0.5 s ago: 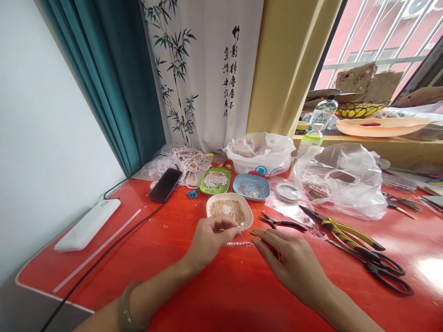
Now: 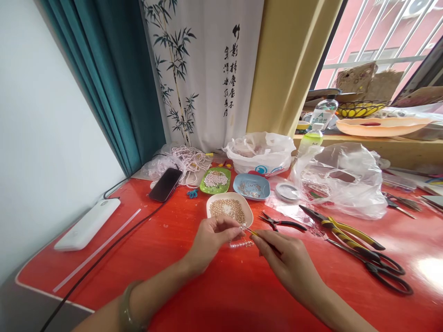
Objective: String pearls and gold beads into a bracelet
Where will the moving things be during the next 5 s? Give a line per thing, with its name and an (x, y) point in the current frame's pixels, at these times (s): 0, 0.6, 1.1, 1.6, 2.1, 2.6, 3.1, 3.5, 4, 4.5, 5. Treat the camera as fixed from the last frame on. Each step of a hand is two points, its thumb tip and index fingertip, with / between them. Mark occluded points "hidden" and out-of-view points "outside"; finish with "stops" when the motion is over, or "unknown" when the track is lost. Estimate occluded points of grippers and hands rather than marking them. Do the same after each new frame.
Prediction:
pearl and gold bead bracelet: (239, 244) (240, 243) (241, 242) (239, 247) (242, 254) stops
yellow tweezers: (256, 235) (255, 236) (255, 238) (256, 239) (254, 237) (273, 238) (275, 240) (258, 241) stops
left hand: (240, 228)/(239, 228) (242, 231)/(239, 229) (242, 234)/(239, 231) (243, 233)/(241, 231) (243, 232)/(241, 231) (243, 234)/(241, 232) (244, 236)/(244, 235) (242, 232)/(242, 231) (243, 234)/(241, 233) (243, 235)/(241, 234) (245, 239)/(244, 239)
right hand: (256, 238)/(251, 248) (258, 241)/(253, 247) (253, 237)/(256, 260) (256, 238)/(262, 262) (258, 242)/(250, 248) (263, 235)/(257, 238) (268, 236)/(259, 232) (259, 243)/(257, 243) (258, 244)/(256, 236) (257, 243)/(256, 237) (259, 242)/(261, 252)

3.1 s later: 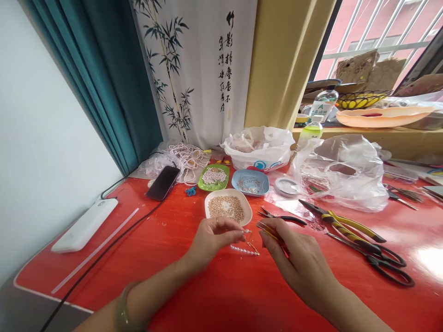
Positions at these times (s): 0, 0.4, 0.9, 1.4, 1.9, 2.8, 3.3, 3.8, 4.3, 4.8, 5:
pearl and gold bead bracelet: (242, 250) (242, 248) (241, 248) (241, 248) (241, 249) (241, 251) (242, 251) (241, 252) (245, 252) (244, 257) (243, 259)
yellow tweezers: (273, 236) (256, 237) (254, 239) (253, 239) (254, 239) (255, 238) (255, 239) (329, 271) (274, 234) (271, 240) (270, 243)
right hand: (266, 233)/(257, 229) (258, 240)/(256, 239) (256, 241)/(255, 232) (255, 239)/(254, 234) (258, 239)/(260, 249) (255, 237)/(261, 248) (255, 238)/(261, 249) (258, 241)/(263, 257) (262, 229)/(253, 231) (256, 236)/(251, 241) (257, 237)/(251, 241)

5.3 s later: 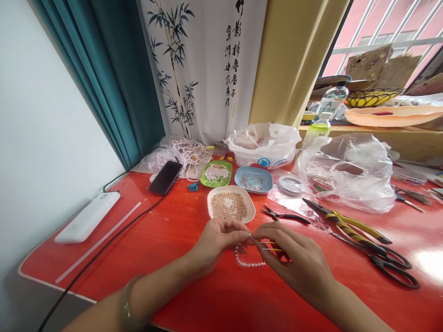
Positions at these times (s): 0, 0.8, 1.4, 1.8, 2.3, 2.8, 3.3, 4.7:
pearl and gold bead bracelet: (246, 264) (247, 271) (247, 271) (246, 271) (246, 264) (246, 261) (251, 266) (246, 231)
yellow tweezers: (273, 246) (273, 263) (271, 263) (270, 264) (292, 235) (274, 234) (278, 235) (262, 237)
left hand: (250, 234)/(248, 235) (254, 244)/(251, 239) (249, 244)/(253, 244) (252, 244)/(253, 245) (249, 232)/(248, 232) (252, 233)/(248, 232) (254, 237)/(256, 241) (244, 235)/(245, 233)
right hand: (265, 241)/(254, 243) (268, 249)/(256, 245) (265, 247)/(256, 244) (268, 251)/(255, 246) (276, 228)/(265, 218) (256, 232)/(254, 242) (266, 228)/(264, 239) (263, 239)/(261, 239)

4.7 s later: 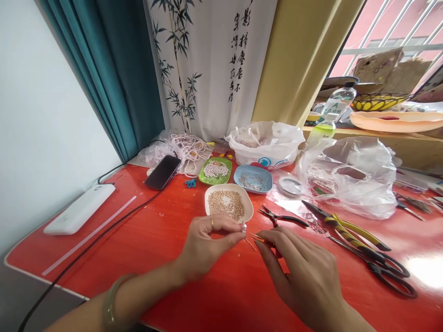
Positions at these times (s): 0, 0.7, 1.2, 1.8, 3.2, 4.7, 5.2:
pearl and gold bead bracelet: (244, 231) (243, 233) (244, 233) (244, 234) (244, 234) (246, 232) (241, 247)
right hand: (262, 241)/(259, 241) (260, 240)/(255, 239) (262, 241)/(256, 241) (262, 243)/(256, 242) (260, 242)/(255, 241) (263, 242)/(255, 238) (255, 240)/(249, 240)

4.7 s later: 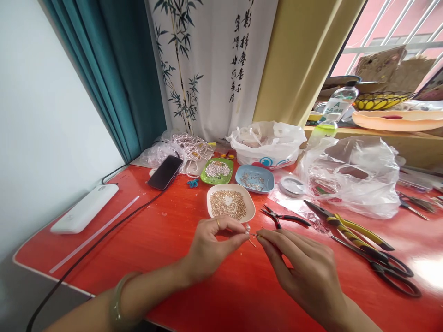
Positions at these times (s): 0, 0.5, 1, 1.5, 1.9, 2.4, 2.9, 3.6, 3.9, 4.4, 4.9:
pearl and gold bead bracelet: (248, 231) (243, 246) (244, 246) (244, 247) (245, 248) (244, 251) (264, 207) (262, 199) (257, 199) (261, 204) (261, 217)
yellow tweezers: (258, 237) (269, 240) (268, 241) (270, 242) (283, 235) (278, 233) (323, 227) (325, 238) (320, 238) (294, 245) (279, 254)
left hand: (248, 236)/(246, 237) (245, 233)/(244, 231) (248, 237)/(247, 235) (247, 235)/(248, 234) (249, 234)/(251, 234) (247, 228)/(249, 225) (237, 216)/(234, 224) (228, 203)/(230, 197) (225, 203)/(226, 200) (240, 233)/(254, 207) (234, 248)/(261, 214)
right hand: (265, 240)/(257, 237) (258, 239)/(251, 239) (259, 238)/(252, 239) (259, 237)/(254, 240) (261, 230)/(254, 227) (259, 228)/(259, 236) (296, 196)/(310, 211) (290, 201)/(309, 217) (288, 202)/(312, 221) (273, 209)/(272, 218) (255, 224)/(261, 239)

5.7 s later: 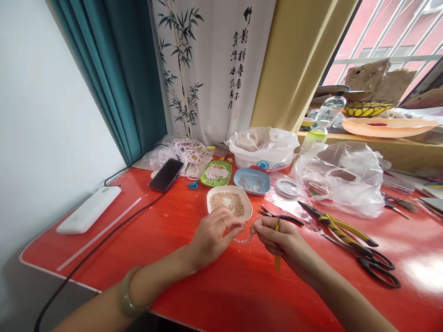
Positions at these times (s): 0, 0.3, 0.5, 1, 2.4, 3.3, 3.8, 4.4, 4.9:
pearl and gold bead bracelet: (244, 240) (245, 235) (253, 241) (247, 253) (237, 249) (255, 243) (255, 258) (251, 258) (251, 259)
yellow tweezers: (278, 247) (280, 247) (279, 248) (281, 252) (287, 244) hidden hidden hidden hidden
left hand: (242, 229)/(248, 226) (244, 229)/(248, 226) (253, 244)/(256, 220) (251, 239)/(257, 238) (251, 241)/(254, 244) (254, 230)/(250, 233) (253, 244)/(244, 246) (250, 244)/(242, 247) (249, 252)/(243, 252)
right hand: (254, 224)/(256, 236) (256, 223)/(256, 238) (255, 227)/(252, 242) (257, 221)/(257, 239) (262, 215)/(273, 237) (257, 206)/(275, 221) (279, 209)/(280, 206) (260, 193)/(256, 194) (265, 193)/(258, 193)

